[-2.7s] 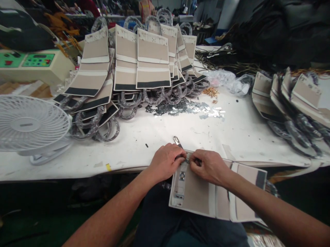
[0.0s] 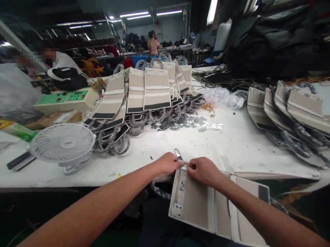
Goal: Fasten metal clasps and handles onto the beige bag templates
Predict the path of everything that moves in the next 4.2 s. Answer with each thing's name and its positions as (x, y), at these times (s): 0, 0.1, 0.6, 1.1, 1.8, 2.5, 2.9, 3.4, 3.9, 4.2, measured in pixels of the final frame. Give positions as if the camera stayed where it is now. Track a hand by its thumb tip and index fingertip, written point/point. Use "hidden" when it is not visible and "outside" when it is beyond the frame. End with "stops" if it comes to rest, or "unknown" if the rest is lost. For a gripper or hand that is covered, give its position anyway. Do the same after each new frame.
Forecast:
beige and maroon bag panel with handles: (219, 207) (218, 206) (206, 197) (196, 191) (197, 205) (194, 207) (191, 203) (193, 205) (197, 202) (214, 212)
metal hand tool with dark handle: hidden hidden (199, 166) (190, 164) (180, 169) (172, 156) (177, 163) (175, 168) (180, 165) (203, 163)
right hand: (191, 167)/(194, 173) (192, 164)/(194, 171) (202, 149)/(206, 162) (200, 143)/(205, 158) (181, 148)/(189, 164) (162, 154)/(171, 164) (182, 148)/(190, 164) (179, 150)/(186, 164) (185, 150)/(192, 165) (190, 158)/(197, 172)

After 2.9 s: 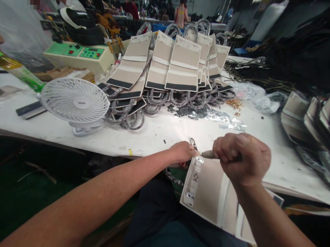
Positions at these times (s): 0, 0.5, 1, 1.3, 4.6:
beige and maroon bag panel with handles: (228, 202) (227, 204) (226, 199) (228, 200) (199, 59)
metal hand tool with dark handle: (211, 154) (203, 159) (211, 157) (233, 162) hidden
right hand: (224, 140)/(228, 160) (213, 140)/(218, 158) (222, 143)/(226, 161) (219, 152)/(222, 168) (204, 158)/(189, 146)

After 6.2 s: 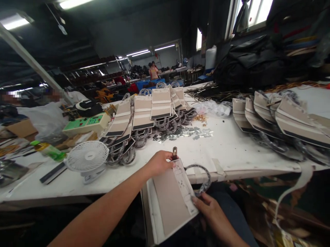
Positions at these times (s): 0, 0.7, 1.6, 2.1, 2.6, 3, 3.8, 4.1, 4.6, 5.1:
beige and maroon bag panel with handles: (168, 202) (176, 200) (159, 208) (168, 202) (169, 200) (168, 198) (167, 199) (169, 199) (168, 200) (168, 203)
small silver backing plate: hidden hidden hidden hidden hidden hidden hidden (214, 134) (213, 137) (179, 168)
left hand: (176, 166)/(179, 162) (185, 168)/(185, 163) (150, 185)/(150, 181) (189, 192)/(183, 170) (194, 194)/(181, 168) (192, 193)/(181, 167) (189, 194)/(181, 167) (190, 192)/(181, 168) (190, 191)/(181, 168) (188, 188)/(180, 168)
right hand: (193, 196)/(188, 198) (198, 177)/(198, 175) (187, 169)/(185, 167) (187, 170)/(186, 167) (188, 170)/(186, 167) (188, 170)/(184, 166) (199, 148)/(198, 146) (212, 136)/(212, 133) (215, 134)/(214, 135) (183, 166)/(180, 169)

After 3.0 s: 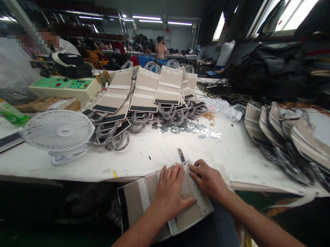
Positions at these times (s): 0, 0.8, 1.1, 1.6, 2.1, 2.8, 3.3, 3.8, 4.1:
beige and maroon bag panel with handles: (164, 202) (163, 203) (166, 204) (165, 205) (164, 209) (164, 210) (158, 198) (162, 205) (163, 206)
small silver backing plate: hidden hidden (222, 137) (221, 140) (184, 170) (184, 168) (186, 171) stops
small dark metal clasp washer: hidden hidden hidden hidden hidden hidden (180, 130) (185, 135) (195, 186)
left hand: (195, 201)/(186, 168) (190, 201)/(185, 168) (193, 200)/(186, 169) (194, 200)/(186, 170) (192, 196)/(185, 170) (186, 172)/(186, 172) (184, 172)/(184, 173) (185, 172)/(184, 172) (187, 172)/(185, 172)
right hand: (192, 173)/(187, 167) (209, 150)/(207, 147) (221, 139)/(220, 135) (225, 137)/(222, 138) (190, 169)/(185, 171) (188, 166)/(188, 168) (180, 132)/(179, 128) (188, 136)/(189, 139) (196, 183)/(202, 187)

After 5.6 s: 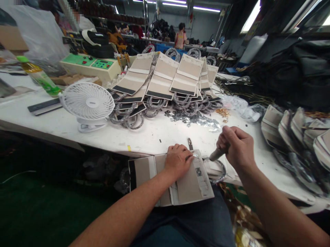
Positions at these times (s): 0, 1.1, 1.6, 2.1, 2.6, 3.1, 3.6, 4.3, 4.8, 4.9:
metal hand tool with dark handle: (219, 152) (212, 148) (207, 149) (205, 148) (203, 148) (209, 149) (211, 155) (215, 159) (216, 169) (216, 167)
left hand: (193, 158)/(192, 157) (194, 154)/(186, 157) (195, 155)/(186, 157) (193, 154)/(186, 157) (188, 155)/(188, 156) (188, 155)/(188, 155) (189, 155)/(188, 153) (203, 208)/(205, 178) (201, 204)/(205, 177) (201, 205)/(204, 177)
right hand: (220, 129)/(223, 141) (202, 139)/(203, 152) (205, 133)/(210, 146) (200, 137)/(204, 149) (201, 137)/(207, 149) (203, 139)/(207, 152) (208, 143)/(213, 154) (210, 147)/(214, 157) (227, 151)/(229, 163) (231, 152)/(232, 162)

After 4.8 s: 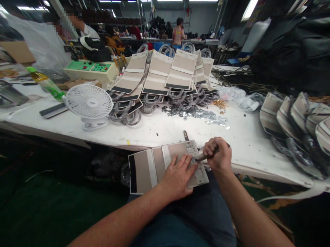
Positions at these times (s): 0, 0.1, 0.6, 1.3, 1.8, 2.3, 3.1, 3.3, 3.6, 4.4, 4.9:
beige and maroon bag panel with handles: (166, 168) (166, 168) (165, 168) (164, 169) (165, 168) (165, 152) (185, 177) (190, 170) (187, 167) (184, 165) (179, 159)
metal hand tool with dark handle: (205, 155) (206, 153) (197, 151) (198, 151) (212, 157) hidden hidden hidden hidden hidden hidden
left hand: (194, 189)/(197, 164) (194, 189)/(197, 164) (193, 189)/(196, 164) (193, 190)/(196, 165) (193, 191)/(196, 165) (159, 162)/(164, 147) (155, 154)/(156, 144) (163, 151)/(165, 145) (176, 148)/(171, 137) (165, 141)/(173, 145) (159, 137)/(167, 141)
right hand: (214, 138)/(217, 148) (219, 138)/(221, 148) (189, 144)/(195, 155) (188, 145)/(195, 156) (204, 147)/(209, 160) unknown

